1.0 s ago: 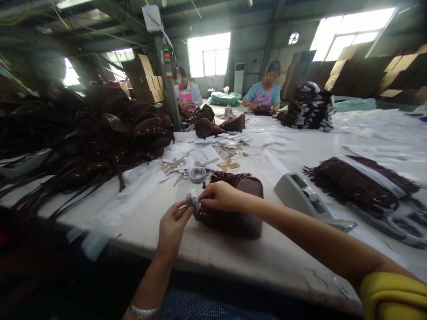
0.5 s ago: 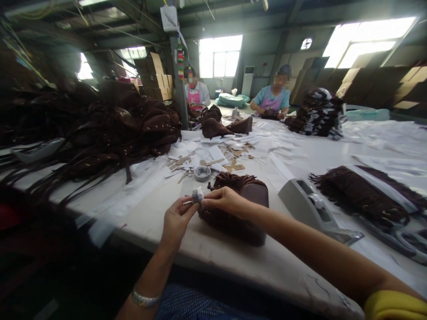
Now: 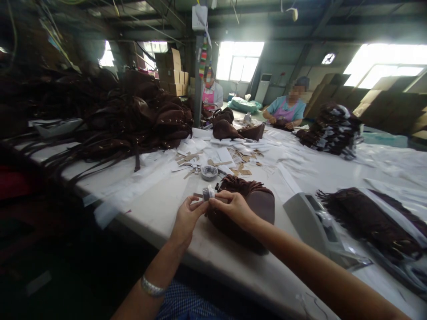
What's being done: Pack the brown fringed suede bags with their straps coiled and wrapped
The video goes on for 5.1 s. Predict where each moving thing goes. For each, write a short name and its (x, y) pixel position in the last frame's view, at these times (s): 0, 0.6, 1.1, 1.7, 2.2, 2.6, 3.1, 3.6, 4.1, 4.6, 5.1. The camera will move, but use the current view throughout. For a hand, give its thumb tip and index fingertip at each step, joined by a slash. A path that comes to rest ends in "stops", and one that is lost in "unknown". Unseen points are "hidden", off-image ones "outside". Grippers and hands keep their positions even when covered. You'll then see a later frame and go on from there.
small wrapped strap bundle: (208, 194) (211, 195) (209, 195) (211, 198) (211, 198) (211, 197) (213, 196) (216, 195) stops
left hand: (209, 201)/(202, 198) (212, 203)/(211, 199) (211, 203)/(209, 199) (212, 205)/(211, 201) (212, 206)/(211, 202) (212, 205)/(212, 202) (211, 204)/(212, 200) (211, 204)/(209, 200) (210, 209)/(212, 201) (213, 211)/(216, 200) (217, 206)/(214, 199)
right hand: (210, 201)/(209, 203) (213, 205)/(210, 201) (222, 192)/(214, 199) (213, 206)/(212, 205) (213, 206)/(212, 206) (212, 206)/(214, 204) (213, 206)/(216, 204) (214, 203)/(218, 203) (215, 203)/(218, 204) (218, 202)/(218, 203) (223, 204)/(219, 202)

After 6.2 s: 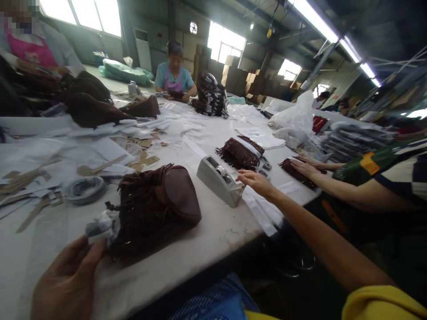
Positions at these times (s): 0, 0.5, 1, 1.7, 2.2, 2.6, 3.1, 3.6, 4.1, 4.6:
brown fringed suede bag: (155, 209) (155, 209) (155, 209) (155, 209) (155, 209) (155, 209) (155, 209) (155, 209) (145, 213) (130, 230)
small wrapped strap bundle: hidden hidden (103, 228) (33, 271) (45, 257) (50, 261) (52, 256) (58, 261) (5, 279) (12, 203)
thin cardboard strip: hidden hidden hidden hidden hidden hidden hidden hidden (166, 201) (187, 222)
right hand: (238, 176)/(236, 180) (250, 179)/(246, 179) (244, 196)/(243, 197) (118, 250)/(105, 223) (117, 239)/(104, 208) (134, 231)/(102, 215) (127, 226)/(110, 208) (110, 242)/(121, 207) (163, 193)/(153, 183) (188, 212)/(188, 202)

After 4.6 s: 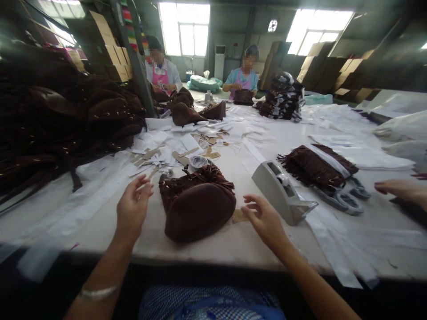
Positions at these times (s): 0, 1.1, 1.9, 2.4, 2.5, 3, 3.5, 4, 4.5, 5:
brown fringed suede bag: (197, 203) (190, 174) (196, 195) (196, 196) (198, 198) (205, 201) (207, 197) (208, 199) (207, 196) (210, 194)
left hand: (151, 188)/(147, 180) (164, 168)/(166, 165) (169, 200)/(170, 194) (168, 217)/(170, 206) (170, 217)/(171, 205) (176, 227)/(170, 221) (185, 209)/(180, 204) (200, 198)/(197, 183) (213, 199)/(214, 190) (209, 220)/(222, 211)
right hand: (242, 207)/(242, 199) (223, 226)/(219, 215) (224, 125)/(226, 113) (227, 200)/(219, 192) (228, 204)/(220, 193) (238, 216)/(239, 210) (233, 209)/(235, 205) (233, 209)/(238, 206) (238, 209)/(241, 208) (246, 211)/(239, 204)

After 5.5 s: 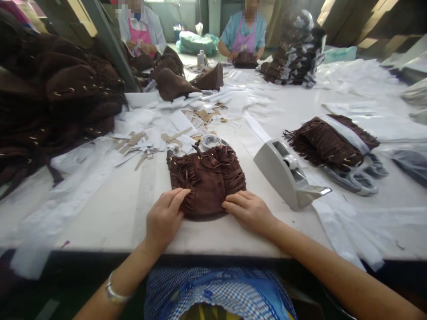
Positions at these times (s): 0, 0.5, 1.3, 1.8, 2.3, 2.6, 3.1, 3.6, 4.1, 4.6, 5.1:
brown fringed suede bag: (206, 182) (202, 181) (195, 184) (197, 183) (198, 187) (198, 189) (200, 201) (204, 210) (205, 208) (206, 205) (204, 200)
left hand: (180, 205)/(192, 194) (168, 209)/(176, 197) (148, 220)/(162, 208) (202, 204)/(210, 188) (202, 226)/(208, 207) (202, 224)/(207, 204) (201, 235)/(207, 219) (215, 231)/(223, 221) (220, 231)/(232, 223) (219, 233)/(232, 222) (215, 229)/(225, 222)
right hand: (228, 211)/(222, 206) (219, 213)/(214, 197) (220, 213)/(215, 202) (242, 202)/(235, 196) (214, 222)/(207, 205) (230, 171)/(226, 161) (214, 214)/(214, 199) (232, 195)/(227, 182) (242, 185)/(237, 183) (251, 179)/(248, 183) (222, 204)/(214, 202)

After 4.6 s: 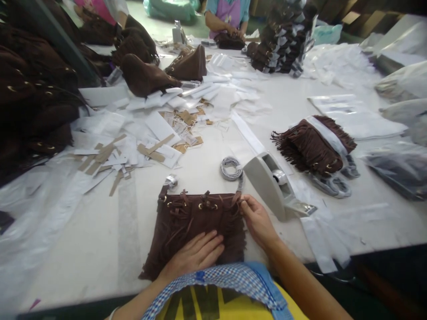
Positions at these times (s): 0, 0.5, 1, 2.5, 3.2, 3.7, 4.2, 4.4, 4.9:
brown fringed suede bag: (197, 233) (193, 233) (201, 235) (198, 230) (198, 230) (200, 228) (197, 226) stops
left hand: (212, 261)/(224, 247) (208, 261)/(217, 253) (203, 208)/(208, 200) (224, 190)/(225, 192) (216, 210)/(214, 213) (212, 199)/(210, 200) (204, 200)/(203, 202) (201, 191)/(199, 192) (178, 201)/(177, 202)
right hand: (241, 202)/(238, 203) (214, 239)/(205, 235) (216, 237)/(214, 217) (216, 246)/(208, 244) (218, 244)/(206, 238) (217, 240)/(208, 235) (213, 240)/(204, 232) (216, 235)/(205, 228) (215, 236)/(208, 226)

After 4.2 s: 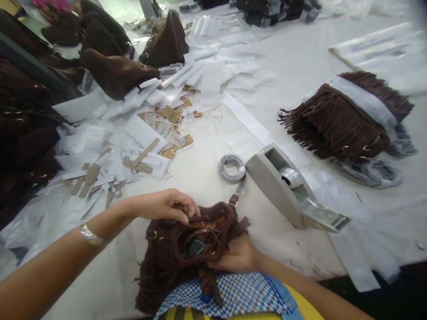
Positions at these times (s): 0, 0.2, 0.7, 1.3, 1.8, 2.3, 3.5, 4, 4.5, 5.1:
brown fringed suede bag: (188, 253) (188, 248) (190, 247) (188, 249) (186, 266) (185, 277) (185, 255) (183, 256) (180, 257) (184, 289)
brown paper hang tag: hidden hidden hidden hidden hidden hidden hidden (186, 111) (207, 146) (219, 230)
left hand: (192, 223)/(194, 221) (191, 207)/(191, 206) (170, 218)/(169, 219) (159, 216)/(166, 207) (126, 247)/(129, 230) (198, 292)/(205, 275) (184, 255)/(198, 235) unknown
right hand: (210, 265)/(201, 255) (212, 262)/(200, 253) (211, 265)/(200, 254) (209, 259)/(199, 247) (206, 257)/(197, 246) (208, 246)/(200, 230) (201, 102)/(204, 101) (195, 113)/(195, 107) (200, 127)/(206, 125) (199, 201)/(199, 189)

